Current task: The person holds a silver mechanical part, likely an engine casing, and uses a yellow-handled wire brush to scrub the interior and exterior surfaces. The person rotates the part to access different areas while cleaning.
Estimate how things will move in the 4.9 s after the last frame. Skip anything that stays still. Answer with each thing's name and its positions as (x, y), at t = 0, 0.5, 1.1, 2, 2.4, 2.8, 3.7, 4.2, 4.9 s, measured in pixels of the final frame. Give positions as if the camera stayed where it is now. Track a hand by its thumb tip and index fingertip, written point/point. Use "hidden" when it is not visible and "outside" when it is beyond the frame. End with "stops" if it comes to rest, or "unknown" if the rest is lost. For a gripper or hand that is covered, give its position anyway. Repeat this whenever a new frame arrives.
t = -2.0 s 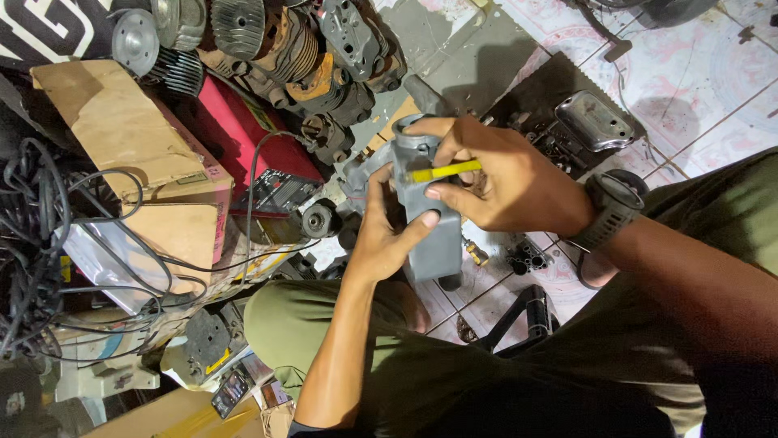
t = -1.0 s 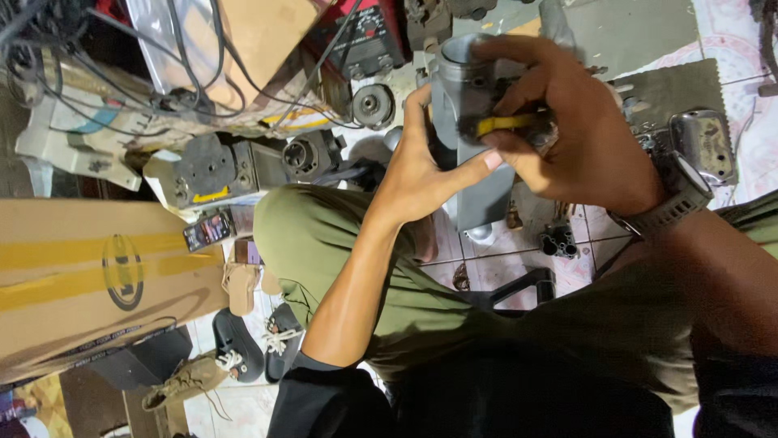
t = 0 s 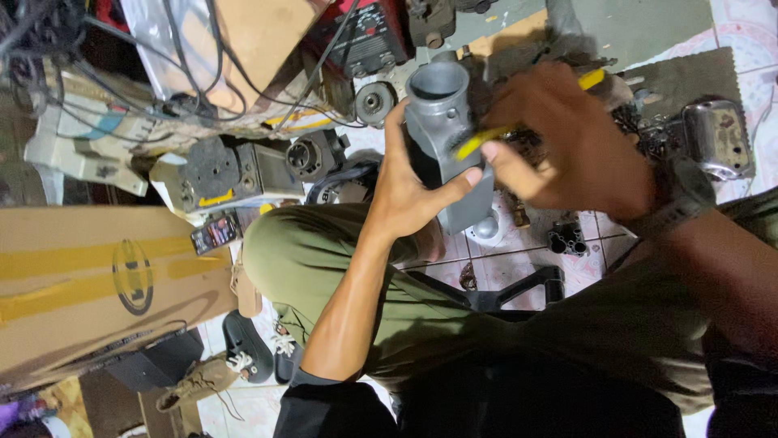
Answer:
silver metal casing with round opening: (447, 146) (406, 168) (411, 165) (419, 162) (422, 164) (416, 164) (420, 162) stops
yellow-handled wire brush: (523, 119) (500, 123) (508, 137) (528, 148) (541, 139) (547, 133) (550, 144) (536, 160) (550, 150)
left hand: (472, 180)/(415, 106) (439, 196)/(370, 137) (450, 197)/(384, 146) (463, 198)/(376, 140) (468, 197)/(374, 142) (455, 199)/(368, 143) (464, 190)/(370, 145) (467, 191)/(375, 144) (471, 189)/(379, 143)
right hand: (487, 152)/(492, 136) (463, 164)/(483, 166) (463, 177)/(482, 185) (488, 177)/(500, 191) (495, 171)/(503, 180) (500, 165)/(515, 169) (503, 173)/(516, 183) (500, 186)/(505, 202) (505, 171)/(522, 189)

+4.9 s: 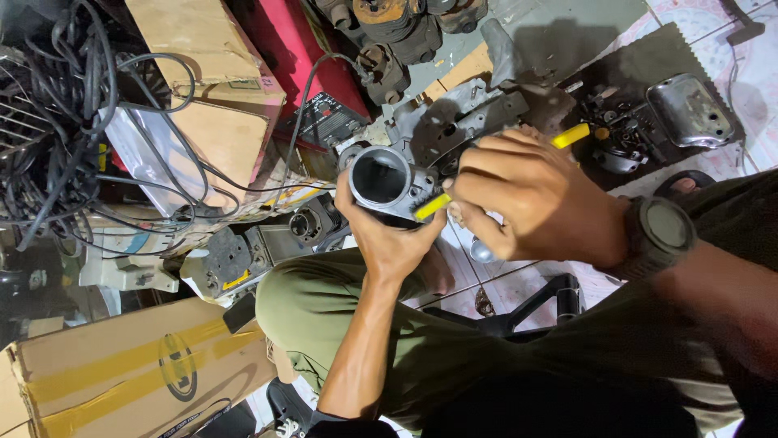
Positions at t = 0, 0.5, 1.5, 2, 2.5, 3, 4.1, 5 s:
silver metal casing with round opening: (393, 189) (392, 186) (405, 183) (401, 184) (407, 185) (412, 187) (405, 189) (417, 190)
yellow-handled wire brush: (500, 173) (511, 175) (516, 180) (518, 177) (515, 184) (509, 193) (517, 192) (511, 200)
left hand: (441, 210)/(350, 174) (441, 207)/(347, 170) (453, 211)/(368, 165) (447, 209)/(361, 166) (453, 210)/(370, 166) (456, 212)/(378, 167) (453, 213)/(367, 170) (450, 211)/(383, 168)
right hand: (461, 195)/(479, 211) (467, 191)/(488, 208) (468, 196)/(486, 209) (472, 192)/(493, 208) (472, 200)/(484, 215) (462, 205)/(484, 223) (473, 206)/(484, 221) (475, 218)/(479, 228)

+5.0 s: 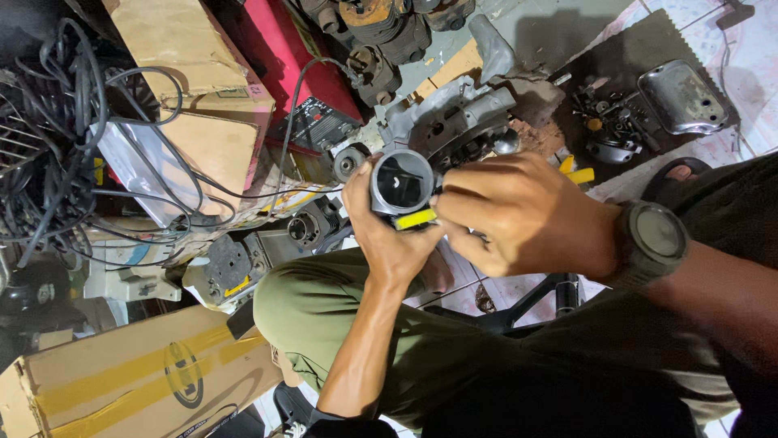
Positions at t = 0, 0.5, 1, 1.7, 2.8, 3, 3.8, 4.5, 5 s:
silver metal casing with round opening: (404, 191) (399, 190) (391, 189) (407, 189) (404, 187) (405, 185) (413, 183) (420, 185) (420, 181)
yellow-handled wire brush: (494, 198) (503, 193) (512, 184) (505, 192) (514, 187) (516, 181) (524, 183) (516, 191) (521, 185)
left hand: (438, 211)/(369, 171) (446, 214)/(362, 172) (440, 213)/(349, 172) (451, 213)/(369, 170) (456, 210)/(369, 167) (452, 209)/(367, 163) (462, 209)/(378, 163) (457, 206)/(388, 164) (462, 207)/(384, 160)
right hand: (459, 217)/(464, 227) (458, 213)/(469, 223) (467, 200)/(484, 214) (464, 217)/(471, 223) (463, 204)/(483, 215) (474, 202)/(486, 211) (475, 206)/(490, 214) (468, 211)/(483, 214) (474, 207)/(484, 211)

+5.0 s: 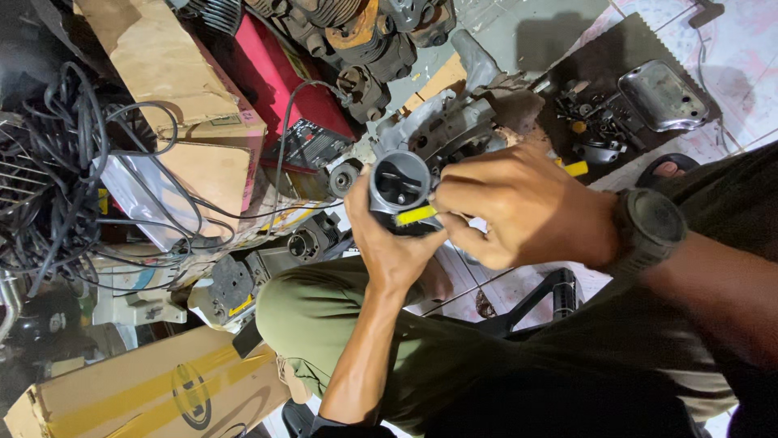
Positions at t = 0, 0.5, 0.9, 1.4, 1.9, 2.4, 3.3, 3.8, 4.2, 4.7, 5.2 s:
silver metal casing with round opening: (402, 195) (395, 195) (396, 195) (405, 195) (397, 192) (403, 201) (435, 165) (423, 161) (411, 153) (407, 154) (403, 158)
yellow-handled wire brush: (491, 193) (509, 182) (506, 177) (492, 192) (504, 182) (492, 143) (528, 135) (515, 138) (513, 123) (496, 131) (504, 125)
left hand: (444, 217)/(366, 177) (445, 218)/(352, 177) (445, 219)/(353, 176) (452, 219)/(372, 178) (448, 217)/(355, 172) (432, 233)/(368, 174) (422, 178)/(400, 152) (383, 166)/(399, 149) (367, 174)/(381, 144) (340, 176)/(385, 144) (333, 182)/(379, 147)
right hand: (449, 217)/(458, 220) (464, 208)/(483, 214) (466, 208)/(491, 209) (454, 220)/(464, 228) (457, 206)/(469, 212) (473, 155)/(475, 149) (501, 161)/(494, 142) (483, 167)/(479, 158) (470, 150)/(479, 154) (458, 163)/(466, 173) (465, 156)/(475, 164)

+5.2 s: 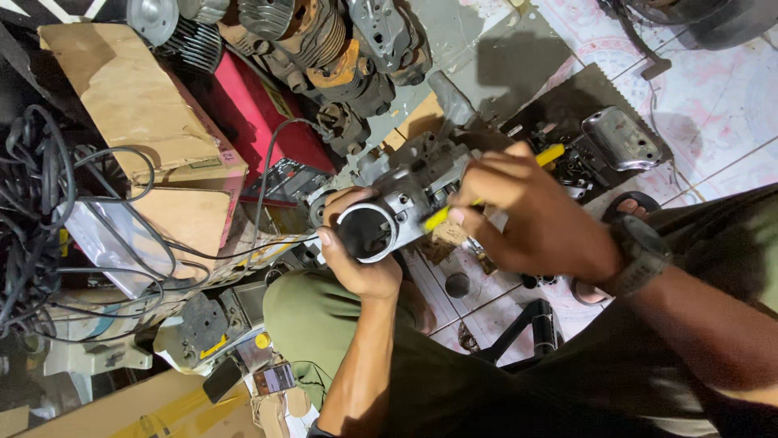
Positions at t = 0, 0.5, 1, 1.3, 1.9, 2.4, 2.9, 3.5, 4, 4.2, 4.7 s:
silver metal casing with round opening: (393, 215) (392, 218) (393, 221) (393, 220) (393, 221) (376, 227) (361, 237) (347, 246) (351, 247) (357, 247) (327, 268)
yellow-handled wire brush: (491, 189) (492, 194) (481, 212) (484, 207) (484, 206) (471, 199) (441, 219) (429, 226) (445, 211) (438, 229) (424, 224)
left hand: (322, 242)/(369, 203) (319, 247)/(372, 207) (321, 251)/(371, 213) (322, 251)/(371, 213) (319, 253)/(372, 211) (303, 261)/(359, 218) (295, 265)/(348, 224) (284, 281)/(333, 237) (283, 282)/(337, 237) (289, 283)/(345, 238) (263, 303)/(315, 256)
right hand: (455, 218)/(463, 223) (458, 226)/(470, 234) (443, 245)/(462, 251) (444, 241)/(462, 247) (451, 237)/(461, 246) (441, 231)/(450, 231) (421, 250)/(423, 244) (406, 255)/(414, 253) (422, 240)/(425, 235) (415, 262)/(424, 258) (410, 251)/(414, 243)

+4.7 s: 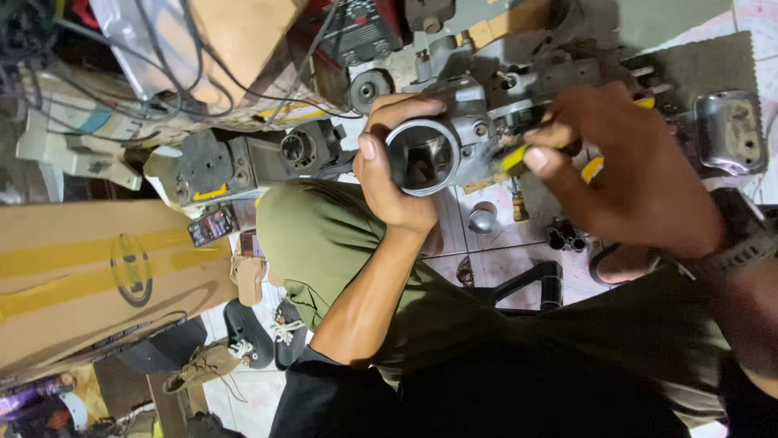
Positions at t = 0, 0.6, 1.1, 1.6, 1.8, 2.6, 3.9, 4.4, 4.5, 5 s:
silver metal casing with round opening: (452, 137) (417, 155) (432, 151) (445, 140) (449, 137) (458, 138) (463, 139) (469, 141) (468, 138) (475, 140)
yellow-handled wire brush: (575, 133) (534, 145) (562, 135) (575, 138) (588, 129) (586, 147) (608, 141) (597, 152) (619, 135) (588, 159)
left hand: (362, 150)/(434, 117) (332, 175)/(401, 137) (344, 168)/(416, 133) (355, 159)/(426, 124) (359, 153)/(430, 123) (370, 154)/(437, 124) (362, 159)/(440, 126) (371, 160)/(444, 128) (367, 157)/(445, 125) (375, 158)/(451, 128)
right hand: (538, 160)/(544, 153) (498, 170)/(510, 178) (527, 162)/(535, 167) (524, 162)/(532, 168) (536, 157)/(552, 171) (531, 175)/(548, 189) (551, 167)/(572, 188) (540, 184)/(558, 197) (561, 159)/(582, 177) (529, 196)/(549, 209)

